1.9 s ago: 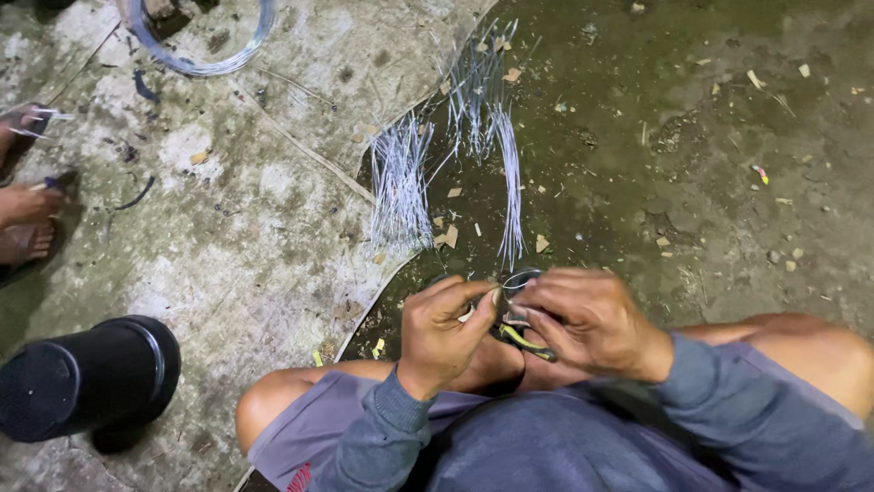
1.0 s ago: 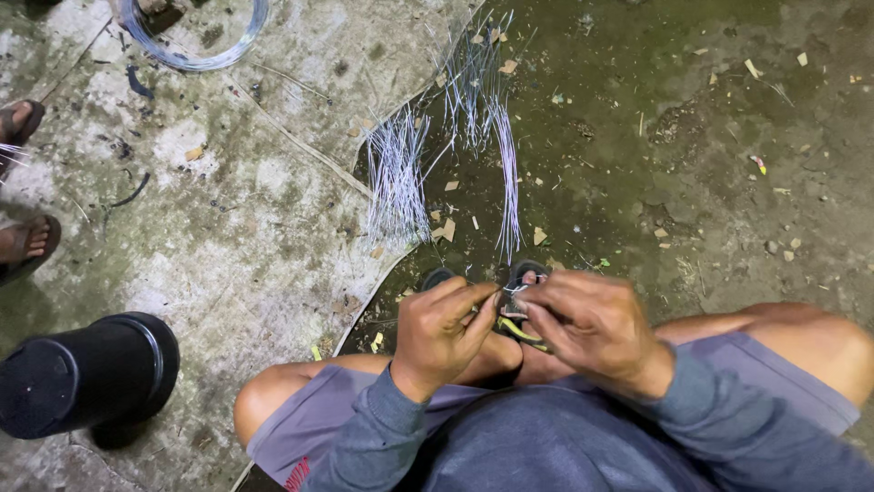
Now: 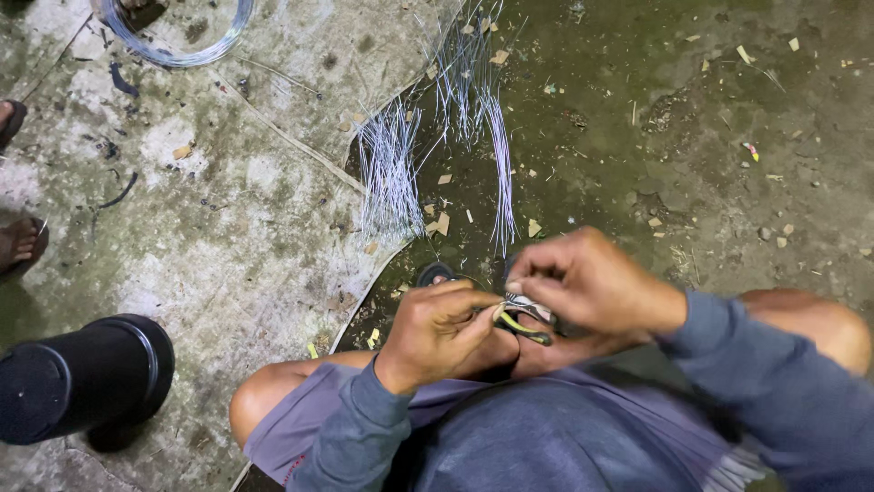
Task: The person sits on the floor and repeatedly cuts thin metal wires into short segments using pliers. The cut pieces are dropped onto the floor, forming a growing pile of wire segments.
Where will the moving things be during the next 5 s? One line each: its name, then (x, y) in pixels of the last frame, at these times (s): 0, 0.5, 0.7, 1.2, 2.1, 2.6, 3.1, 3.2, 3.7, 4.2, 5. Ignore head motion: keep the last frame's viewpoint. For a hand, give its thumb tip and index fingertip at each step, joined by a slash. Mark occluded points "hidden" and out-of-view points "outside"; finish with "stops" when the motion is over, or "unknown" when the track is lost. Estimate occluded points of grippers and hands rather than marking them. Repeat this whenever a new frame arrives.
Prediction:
small bunch of thin silver wires: (505, 299) (496, 277) (496, 275) (510, 314) (508, 317) (510, 320) (511, 315) (510, 318) (530, 342) (523, 331) (534, 382)
left hand: (493, 308)/(497, 299) (483, 289)/(482, 278) (485, 289)/(483, 275) (495, 323)/(500, 313) (494, 325)/(496, 316) (496, 326)/(496, 325) (502, 323)/(505, 329) (505, 325)/(509, 329) (517, 354)/(517, 342) (515, 341)/(508, 335) (518, 386)/(511, 382)
right hand: (526, 289)/(521, 287) (512, 294)/(503, 297) (507, 295)/(503, 295) (509, 305)/(509, 311) (522, 324)/(519, 311) (534, 333)/(523, 316) (537, 333)/(522, 309) (537, 334)/(522, 312) (529, 333)/(534, 349) (535, 340)/(536, 321) (544, 391)/(546, 392)

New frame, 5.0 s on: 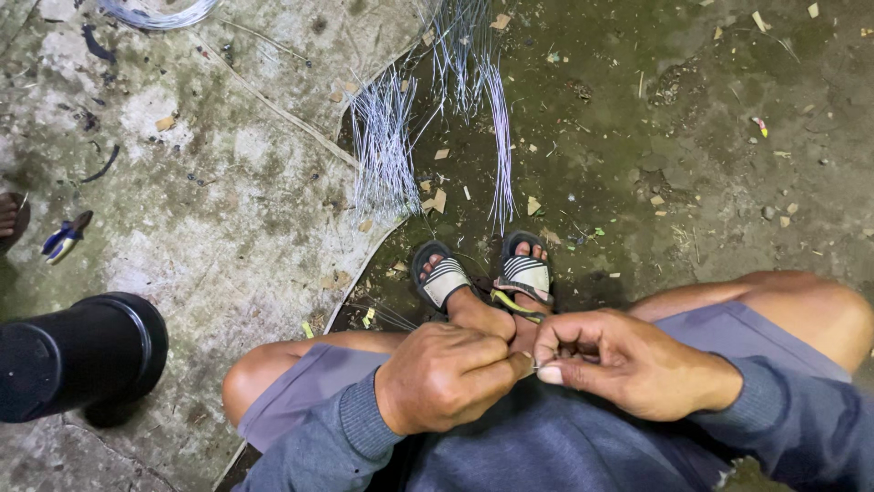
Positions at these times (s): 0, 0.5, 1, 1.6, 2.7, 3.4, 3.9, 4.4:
yellow-green and black pliers: (513, 302) (513, 302) (513, 302) (492, 299) (461, 299) (456, 306) (471, 301) (483, 310)
small bunch of thin silver wires: (533, 365) (528, 356) (483, 214) (458, 225) (465, 178) (472, 188) (467, 177) (474, 182)
left hand: (515, 370)/(508, 367) (514, 364)/(497, 355) (506, 289)/(489, 254) (469, 277)/(469, 269) (415, 287)/(407, 260) (427, 290)/(421, 264) (434, 286)/(428, 267) (434, 283)/(436, 276)
right hand: (543, 374)/(545, 375) (547, 361)/(550, 355) (515, 265)/(505, 265) (518, 323)/(514, 287) (527, 324)/(513, 308) (516, 332)/(521, 326) (519, 335)/(513, 325) (518, 343)/(514, 328)

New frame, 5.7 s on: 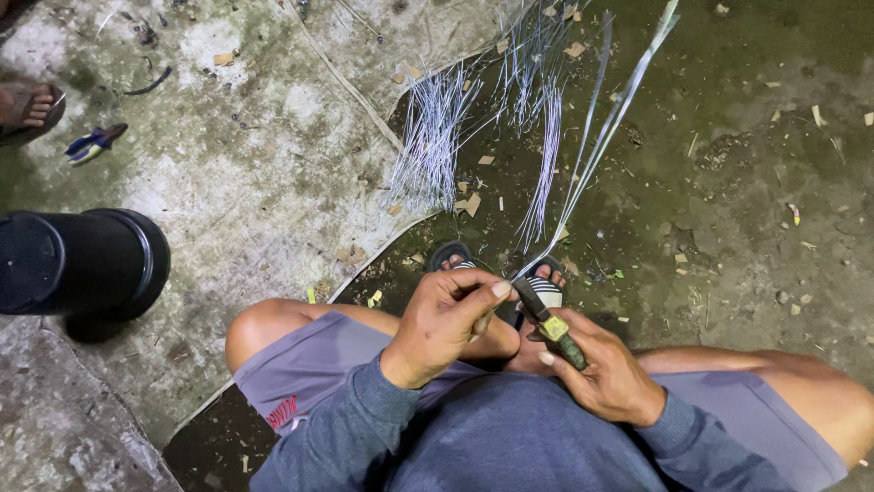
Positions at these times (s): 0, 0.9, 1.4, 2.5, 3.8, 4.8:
yellow-green and black pliers: (552, 327) (551, 326) (553, 308) (526, 329) stops
small bunch of thin silver wires: (563, 223) (559, 221) (539, 221) (518, 289) (558, 68) hidden
left hand: (501, 288)/(513, 301) (496, 286)/(510, 297) (495, 287)/(517, 287) (501, 303)/(506, 309) (478, 272)/(485, 267) (381, 224)/(374, 217)
right hand: (547, 357)/(541, 335) (542, 355)/(539, 342) (546, 346)/(531, 327) (541, 280)/(519, 274) (550, 96)/(548, 103) (538, 240)/(542, 246)

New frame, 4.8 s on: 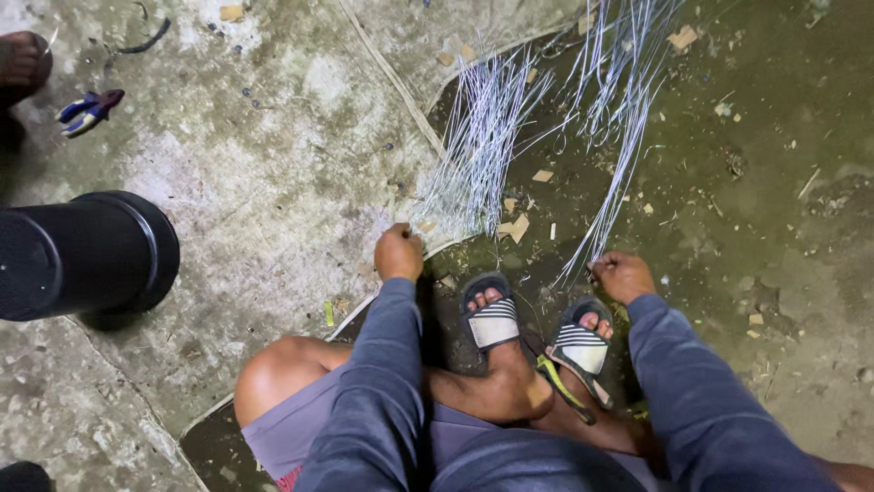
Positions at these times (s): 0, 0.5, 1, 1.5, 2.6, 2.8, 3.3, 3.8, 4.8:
small bunch of thin silver wires: (595, 260) (599, 273) (638, 303) (732, 374) (622, 420) (622, 408) (652, 394) (653, 415) (667, 309)
left hand: (414, 235)/(406, 224) (409, 232)/(408, 232) (395, 290)/(391, 281) (406, 354)/(398, 347) (620, 467)/(623, 455) (620, 462)/(621, 424) (631, 428)/(642, 403) (634, 441)/(641, 458) (598, 382)/(622, 400)
right hand: (591, 266)/(595, 273) (595, 275)/(594, 279) (642, 322)/(655, 316) (775, 379)/(778, 361) (623, 403)/(618, 377) (635, 395)/(621, 370) (698, 376)/(681, 361) (689, 415)/(674, 377) (821, 194)/(811, 206)

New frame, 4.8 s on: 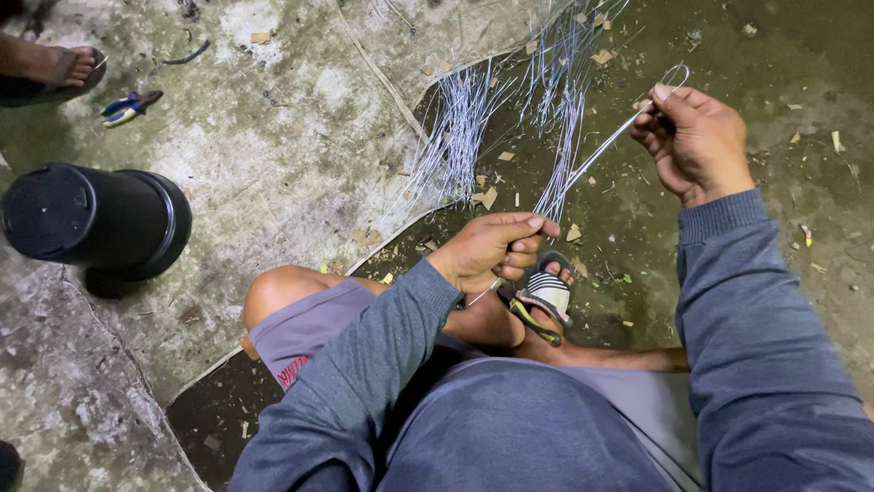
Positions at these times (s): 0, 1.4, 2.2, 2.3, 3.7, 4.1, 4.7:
small bunch of thin silver wires: (580, 169) (576, 177) (568, 190) (575, 182) (644, 237) hidden hidden
left hand: (536, 221)/(554, 235) (515, 238)/(529, 253) (516, 245)/(528, 263) (517, 242)/(525, 261) unknown
right hand: (661, 87)/(659, 97) (672, 80)/(667, 89) (689, 75)/(682, 83) (697, 63)/(686, 73) (655, 232)/(646, 228) (618, 241)/(615, 240) (572, 252)/(570, 253)

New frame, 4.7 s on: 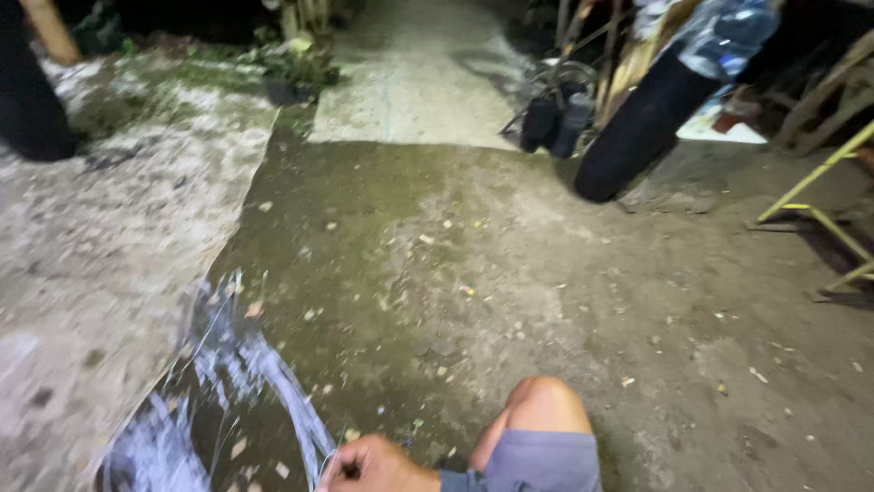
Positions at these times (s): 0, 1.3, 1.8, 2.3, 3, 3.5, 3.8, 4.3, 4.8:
small bunch of thin silver wires: hidden (294, 478) outside (310, 491) outside outside outside outside outside
left hand: (330, 463)/(325, 453) outside/(290, 485) outside outside outside outside outside outside outside
right hand: (327, 484)/(327, 485) (320, 476)/(307, 460) outside outside (327, 486)/outside (333, 477)/(326, 472) outside (338, 480)/(330, 482) outside

